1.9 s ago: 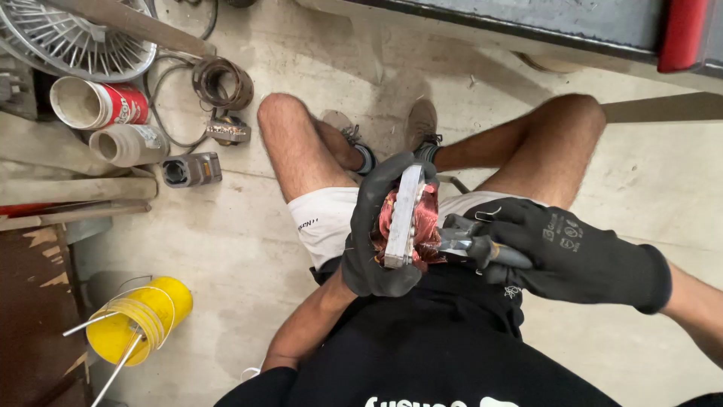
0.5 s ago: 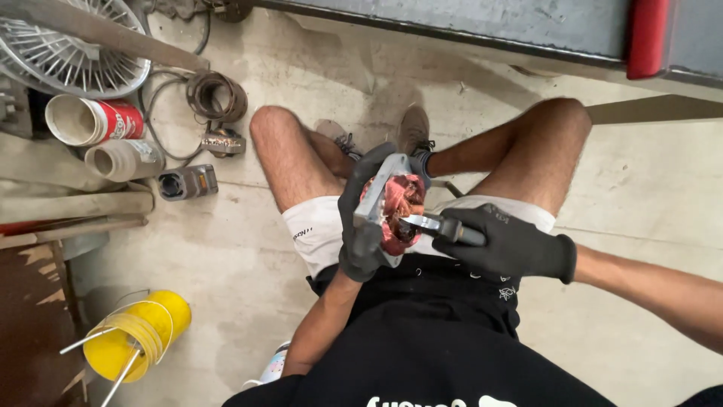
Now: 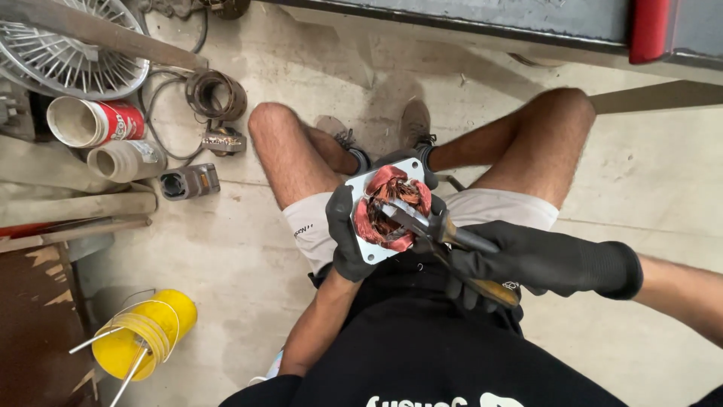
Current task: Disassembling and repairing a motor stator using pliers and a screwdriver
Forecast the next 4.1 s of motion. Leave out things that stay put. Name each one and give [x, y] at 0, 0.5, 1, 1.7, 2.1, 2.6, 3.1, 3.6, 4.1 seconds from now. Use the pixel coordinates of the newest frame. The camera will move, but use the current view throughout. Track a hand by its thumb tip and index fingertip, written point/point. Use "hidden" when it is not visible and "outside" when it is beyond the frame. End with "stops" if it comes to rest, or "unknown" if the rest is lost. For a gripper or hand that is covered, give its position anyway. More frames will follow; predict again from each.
square motor stator with copper windings: [390, 210] [371, 154] outside outside outside outside outside hidden hidden
black and yellow cutting pliers: [446, 240] [448, 198] outside outside outside outside outside hidden outside
left hand: [371, 209]/[386, 150] [357, 180]/[366, 74] outside outside outside outside outside unknown
right hand: [455, 263]/[449, 273] [456, 232]/[465, 159] outside outside outside outside unknown

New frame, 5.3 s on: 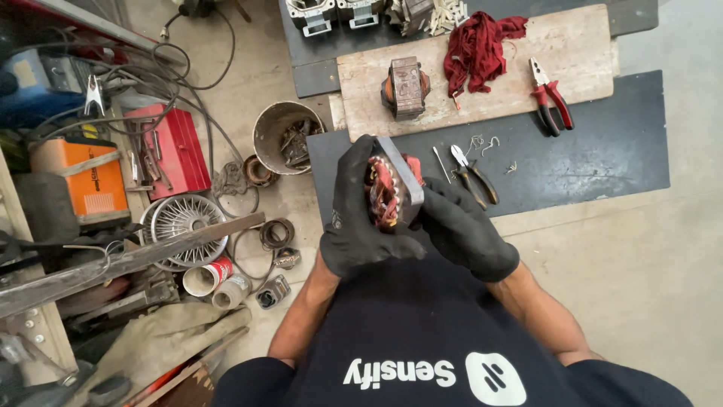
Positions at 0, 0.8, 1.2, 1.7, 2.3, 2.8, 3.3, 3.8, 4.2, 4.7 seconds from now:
square motor stator with copper windings: [392, 184] [392, 180] [398, 191] [393, 191] [393, 191] [393, 187] [395, 171] [383, 167] [381, 190] [350, 210]
red-handled screwdriver: [442, 166] [452, 185] [448, 196] [430, 231] [411, 223] [522, 159] [546, 153] stops
red-handled combination pliers: [548, 95] [548, 95] [548, 95] [548, 95] [548, 95] [548, 95] [544, 88] [572, 90] [457, 183] [405, 210]
left hand: [395, 234]/[379, 189] [399, 201]/[391, 163] [393, 216]/[395, 164] [389, 215]/[384, 169] [391, 214]/[381, 166] [396, 209]/[385, 165] [389, 199]/[359, 150] [383, 159]/[373, 139] [356, 164]/[376, 155] [337, 180]/[351, 169]
right hand: [420, 190]/[404, 193] [450, 201]/[460, 193] [447, 214]/[454, 206] [434, 248]/[436, 237] [403, 229]/[409, 228] [517, 185]/[525, 172] [537, 114]/[556, 87] [555, 109]/[545, 99] [499, 184]/[459, 167] [443, 204]/[422, 195]

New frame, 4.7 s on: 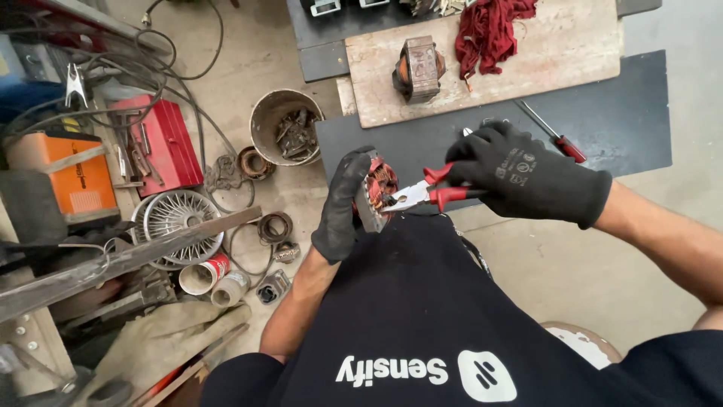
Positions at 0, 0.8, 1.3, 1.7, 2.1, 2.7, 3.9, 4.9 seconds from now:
square motor stator with copper windings: [376, 192] [386, 252] [401, 242] [399, 251] [402, 251] [407, 262] [403, 220] [435, 189]
red-handled combination pliers: [433, 190] [462, 259] [489, 248] [486, 252] [477, 254] [483, 284] [498, 236] [488, 217]
left hand: [363, 161]/[375, 150] [406, 285]/[389, 220] [426, 266]/[401, 211] [406, 246]/[407, 213] [410, 239]/[410, 214] [418, 308]/[420, 243] [417, 244]/[395, 193] [439, 222]/[438, 163]
right hand: [472, 182]/[450, 174] [495, 270]/[491, 234] [514, 256]/[503, 227] [514, 257]/[468, 214] [516, 252]/[476, 211] [501, 314]/[492, 249] [512, 255]/[503, 218] [470, 255]/[474, 230]

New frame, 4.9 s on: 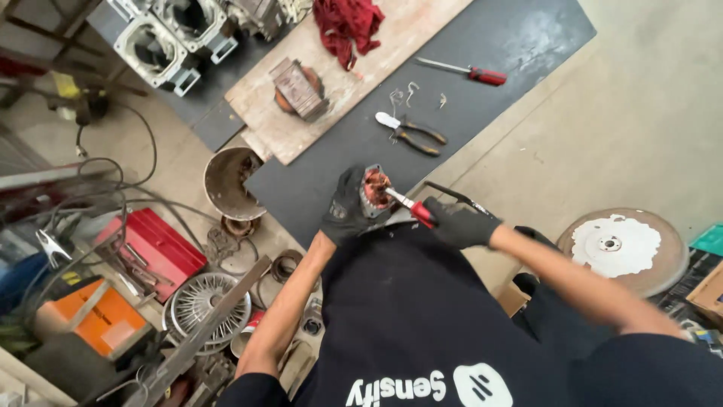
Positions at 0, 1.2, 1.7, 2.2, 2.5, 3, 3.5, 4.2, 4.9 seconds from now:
square motor stator with copper windings: [375, 190] [379, 216] [383, 217] [383, 213] [383, 213] [381, 214] stops
red-handled combination pliers: [416, 209] [387, 259] [384, 255] [381, 250] [381, 250] [375, 250] [374, 246] [382, 240] [383, 239]
left hand: [396, 216]/[365, 166] [368, 237]/[382, 196] [399, 190]/[383, 159] [379, 190]/[371, 153] [377, 191]/[372, 151] [373, 191]/[374, 152] [368, 189]/[370, 153] stops
right hand: [432, 237]/[427, 210] [378, 276]/[382, 266] [376, 268]/[379, 265] [375, 254]/[381, 255] [374, 255]/[380, 259] [369, 255]/[377, 246] [369, 250]/[377, 239] [377, 242]/[382, 231] [381, 244]/[388, 227]

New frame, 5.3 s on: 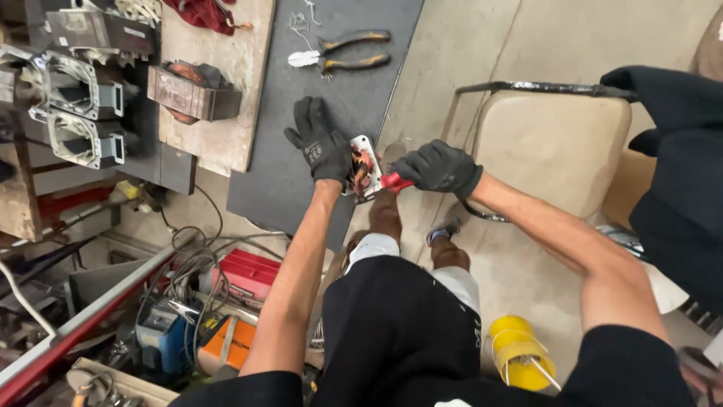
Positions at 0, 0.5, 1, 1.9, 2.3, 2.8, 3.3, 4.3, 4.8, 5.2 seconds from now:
square motor stator with copper windings: [363, 168] [355, 163] [357, 167] [361, 172] [361, 174] [361, 162] [361, 166] [356, 165] [347, 160] [361, 163]
red-handled combination pliers: [390, 182] [402, 185] [404, 201] [398, 208] [397, 225] [421, 235] [391, 164] [392, 160] [367, 141] [380, 139]
left hand: [338, 139]/[318, 100] [372, 189]/[362, 189] [362, 182]/[365, 184] [359, 192]/[358, 189] [365, 196]/[360, 201] [370, 166]/[374, 168] [362, 182]/[366, 182] [343, 176]/[350, 177] [354, 192]/[348, 171] [361, 169]/[358, 156]
right hand: [405, 169]/[415, 169] [418, 182]/[414, 168] [418, 209]/[423, 197] [426, 211]/[413, 197] [422, 260]/[414, 225] [433, 269]/[426, 232] [381, 180]/[381, 184] [378, 178]/[382, 186] [362, 169]/[375, 163] [375, 167]/[387, 167]

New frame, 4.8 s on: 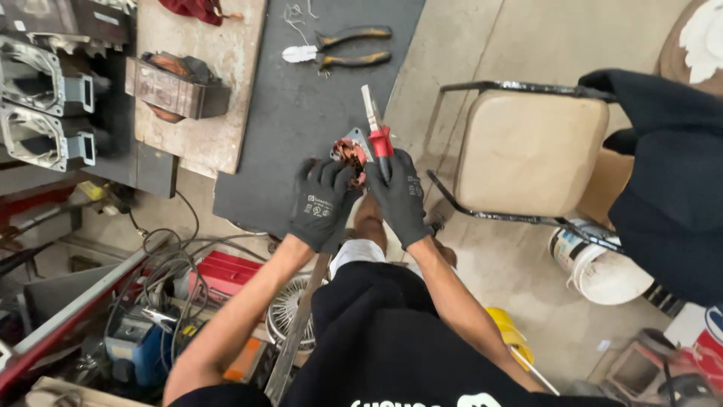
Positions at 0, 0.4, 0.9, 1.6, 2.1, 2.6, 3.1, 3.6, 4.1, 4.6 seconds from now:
square motor stator with copper windings: [351, 157] [364, 160] [370, 151] [354, 166] [350, 168] [340, 175] [290, 180] [277, 197] [327, 197] [381, 225]
red-handled combination pliers: [380, 138] [389, 136] [398, 146] [394, 162] [380, 163] [383, 164] [315, 132] [308, 133] stops
left hand: [357, 190]/[352, 169] [363, 166]/[361, 153] [375, 180]/[372, 155] [328, 199]/[340, 197] [338, 214]/[339, 191] [345, 192]/[324, 211] [302, 187]/[290, 203] [275, 241]/[268, 252] [255, 195]/[263, 228] [334, 251]/[331, 238]
right hand: [368, 166]/[380, 160] [379, 164]/[390, 163] [388, 168]/[393, 169] [378, 177]/[386, 186] [361, 185]/[375, 185] [365, 181]/[372, 184] [324, 142]/[341, 144] [292, 181]/[292, 174] [324, 210]/[305, 152] [405, 199]/[359, 194]

